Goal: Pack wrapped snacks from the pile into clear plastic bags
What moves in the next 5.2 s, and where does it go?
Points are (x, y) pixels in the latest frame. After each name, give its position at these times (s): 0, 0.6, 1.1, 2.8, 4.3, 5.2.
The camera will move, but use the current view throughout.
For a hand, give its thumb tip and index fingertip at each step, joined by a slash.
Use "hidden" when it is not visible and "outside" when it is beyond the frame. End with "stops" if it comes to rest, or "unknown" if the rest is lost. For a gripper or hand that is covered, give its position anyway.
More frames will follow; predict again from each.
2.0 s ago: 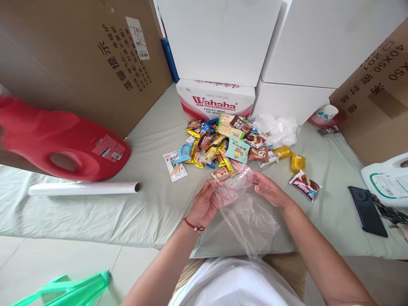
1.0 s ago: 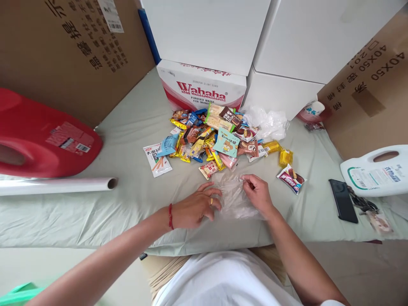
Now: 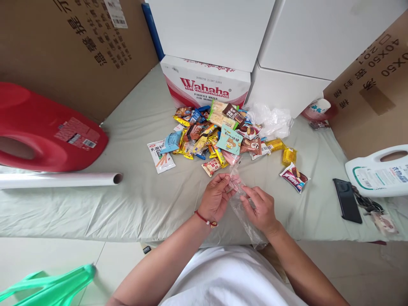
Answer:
clear plastic bag: (242, 204) (240, 183) (235, 180) (213, 207) (241, 215) (208, 209)
right hand: (244, 197)/(239, 188) (240, 185)/(236, 184) (233, 186)/(232, 179) (251, 174)/(251, 176) (226, 153)/(225, 151) (214, 168)/(210, 166)

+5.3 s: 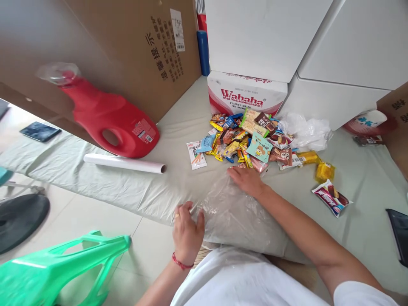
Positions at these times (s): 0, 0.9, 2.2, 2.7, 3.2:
dark brown snack bar: (266, 122) (266, 122) (232, 191) (235, 197) (235, 197)
left hand: (200, 212)/(197, 208) (217, 191)/(215, 176) (215, 188)/(215, 173) (217, 182)/(220, 170) (217, 183)/(220, 170)
right hand: (236, 175)/(230, 172) (241, 207)/(246, 184) (239, 201)/(232, 182) (264, 193)/(259, 179) (264, 145)/(261, 137)

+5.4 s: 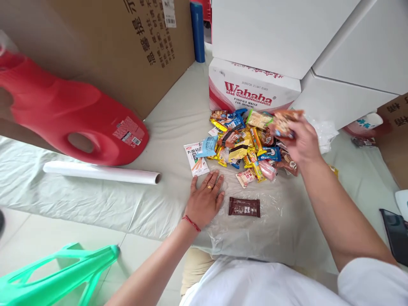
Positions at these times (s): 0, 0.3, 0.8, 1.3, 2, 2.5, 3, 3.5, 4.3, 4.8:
clear plastic bag: (245, 223) (245, 223) (245, 223) (245, 223) (244, 228) (241, 225) (244, 219) (245, 208) (244, 207) (242, 206)
brown cookie packet: hidden (306, 195) (261, 207) (250, 211) stops
left hand: (222, 192)/(224, 177) (222, 192)/(224, 177) (223, 192)/(224, 176) (223, 192)/(225, 176) (207, 251)/(217, 250) (211, 249)/(221, 238) (220, 246)/(220, 228) (208, 208)/(211, 202) (208, 213)/(208, 208) (207, 219)/(202, 197)

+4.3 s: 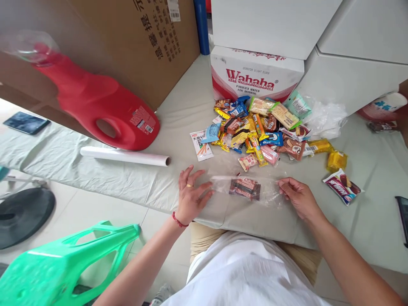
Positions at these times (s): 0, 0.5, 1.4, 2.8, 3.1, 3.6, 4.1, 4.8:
left hand: (211, 191)/(211, 186) (211, 195)/(205, 177) (202, 207)/(208, 207) (228, 171)/(221, 159) (218, 166)/(216, 158) (226, 177)/(229, 158) (239, 165)/(238, 138) (240, 171)/(242, 140)
right hand: (278, 182)/(277, 185) (278, 180)/(277, 184) (276, 181)/(275, 186) (237, 150)/(237, 152) (239, 149)/(239, 152) (242, 150)/(244, 154) (242, 151)/(245, 155) (237, 157)/(240, 164)

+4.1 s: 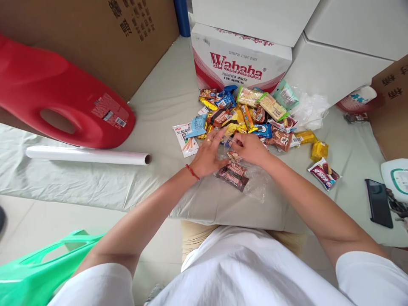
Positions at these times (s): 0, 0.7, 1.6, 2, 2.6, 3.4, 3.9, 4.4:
clear plastic bag: (237, 177) (238, 177) (231, 169) (228, 176) (221, 182) (205, 179) stops
dark brown snack bar: (232, 179) (233, 180) (230, 175) (228, 178) (227, 185) (217, 188) (216, 186) (219, 185)
brown cookie packet: (235, 173) (236, 174) (231, 168) (228, 172) (225, 178) (218, 180) stops
left hand: (229, 159)/(227, 131) (230, 166)/(231, 133) (216, 150)/(208, 151) (205, 162)/(194, 173) (201, 165)/(196, 182) (197, 165)/(189, 178) (190, 195)/(183, 183) (161, 190)/(166, 188)
right hand: (231, 144)/(234, 149) (227, 152)/(230, 158) (238, 154)/(235, 143) (255, 177)/(256, 168) (231, 192)/(225, 174) (209, 183)/(211, 184) (210, 174)/(211, 177) (216, 170)/(216, 168)

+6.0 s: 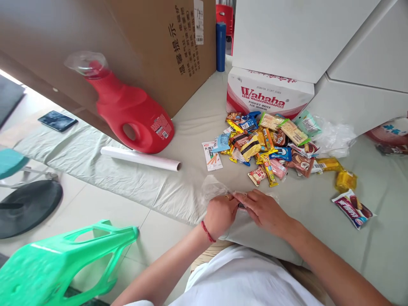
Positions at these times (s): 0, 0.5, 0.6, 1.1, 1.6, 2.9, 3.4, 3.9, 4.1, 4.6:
clear plastic bag: (226, 194) (236, 202) (236, 202) (248, 204) (249, 206) (405, 176) (404, 166) (403, 154) (403, 148) (403, 148)
dark brown snack bar: (242, 203) (238, 204) (238, 204) (249, 207) (247, 207) (404, 177) (404, 167) (403, 155) (403, 149) (403, 149)
brown cookie packet: (242, 198) (237, 198) (238, 198) (249, 202) (247, 202) (406, 174) (405, 164) (404, 151) (403, 146) (403, 146)
crumpled clear plastic bag: hidden hidden hidden hidden hidden hidden hidden (340, 140) (335, 137) (308, 164)
left hand: (235, 205)/(241, 204) (211, 187)/(208, 182) (217, 202)/(214, 196) (244, 202)/(250, 207) (247, 207)/(236, 199) unknown
right hand: (247, 205)/(233, 196) (241, 217)/(233, 208) (241, 223)/(233, 207) (261, 209)/(250, 205) (266, 207)/(265, 209) (406, 173)/outside unknown

